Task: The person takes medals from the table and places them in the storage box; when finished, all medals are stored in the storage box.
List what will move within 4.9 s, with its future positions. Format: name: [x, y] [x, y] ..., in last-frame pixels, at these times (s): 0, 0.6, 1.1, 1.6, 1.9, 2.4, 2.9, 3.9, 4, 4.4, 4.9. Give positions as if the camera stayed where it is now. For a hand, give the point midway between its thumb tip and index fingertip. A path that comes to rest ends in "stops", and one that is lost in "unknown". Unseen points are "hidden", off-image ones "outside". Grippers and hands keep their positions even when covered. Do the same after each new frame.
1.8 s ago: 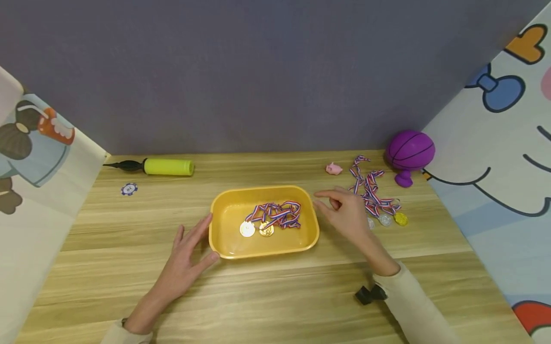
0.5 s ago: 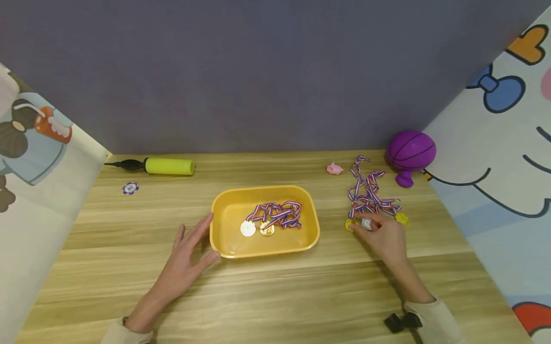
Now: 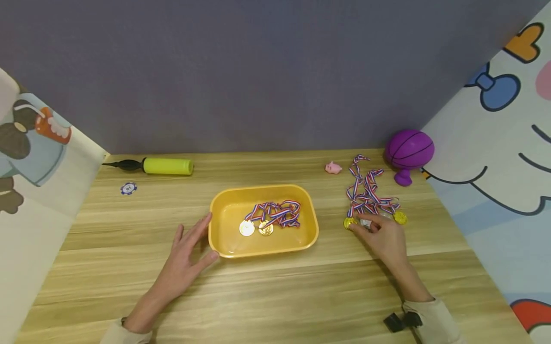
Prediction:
gold medal with striped ribbon: [350, 223] [350, 224] [351, 218] [357, 203] [360, 194] [367, 178] [364, 175] [322, 169] [317, 170] [300, 189] [292, 206]
right hand: [356, 223] [352, 226] [355, 221] [362, 206] [366, 195] [373, 181] [370, 177] [325, 170] [321, 171] [302, 189] [293, 207]

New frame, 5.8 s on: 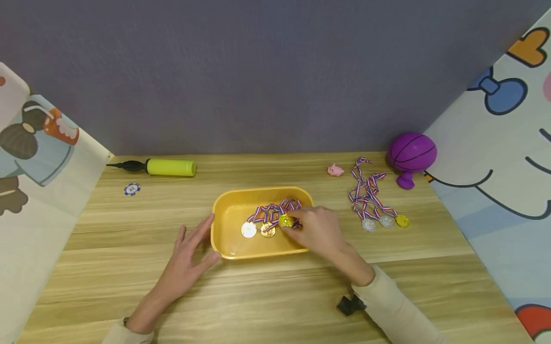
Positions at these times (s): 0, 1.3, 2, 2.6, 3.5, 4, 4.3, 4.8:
right hand: [286, 223] [293, 220] [308, 216] [336, 214] [373, 213] [374, 222] [375, 225] [371, 229]

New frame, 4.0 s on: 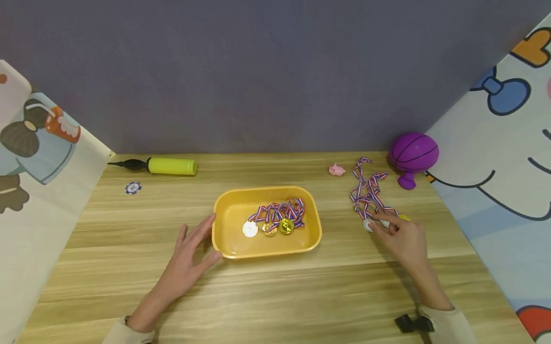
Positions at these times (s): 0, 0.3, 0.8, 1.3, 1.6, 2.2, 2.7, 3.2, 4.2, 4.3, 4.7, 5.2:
silver medal with striped ribbon: [368, 226] [369, 224] [365, 225] [364, 226] [362, 226] [362, 227] [367, 216] [372, 202] [372, 184] [371, 184] [359, 179] [335, 185]
right hand: [375, 222] [376, 225] [372, 229] [369, 228] [367, 228] [367, 229] [372, 220] [378, 204] [379, 187] [377, 186] [365, 182] [339, 188]

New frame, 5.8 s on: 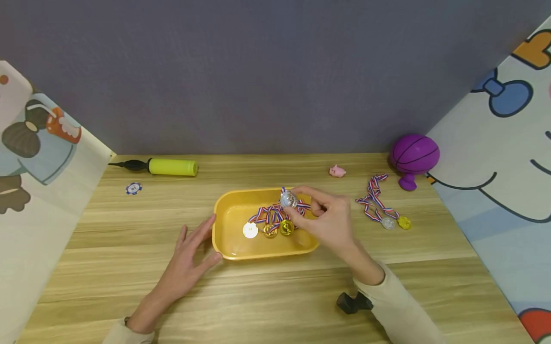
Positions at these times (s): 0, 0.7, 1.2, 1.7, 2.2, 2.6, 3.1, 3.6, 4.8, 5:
silver medal with striped ribbon: [288, 200] [253, 214] [237, 221] [233, 231] [232, 233] [232, 234] [233, 237] stops
right hand: [291, 202] [254, 217] [238, 223] [232, 235] [231, 237] [231, 240] [232, 238] [247, 225] [324, 206] [326, 212]

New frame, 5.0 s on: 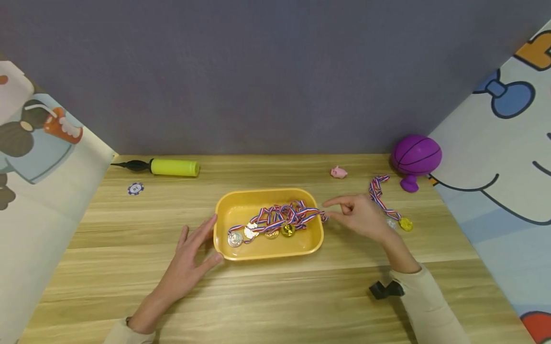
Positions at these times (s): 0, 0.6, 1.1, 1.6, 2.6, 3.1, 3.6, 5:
right hand: [327, 212] [325, 210] [301, 200] [264, 205] [264, 203] [284, 207] [307, 208] [384, 218]

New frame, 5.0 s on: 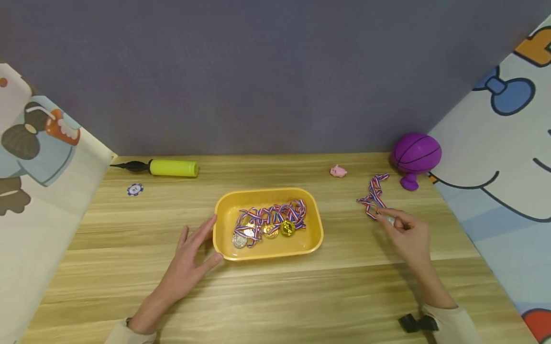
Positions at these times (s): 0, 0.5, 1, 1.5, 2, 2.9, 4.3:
gold medal with striped ribbon: [406, 222] [406, 222] [405, 221] [405, 221] [402, 220] [409, 187] [396, 165]
right hand: [384, 216] [403, 217] [411, 221] [411, 224] [410, 223] [416, 188] [404, 166]

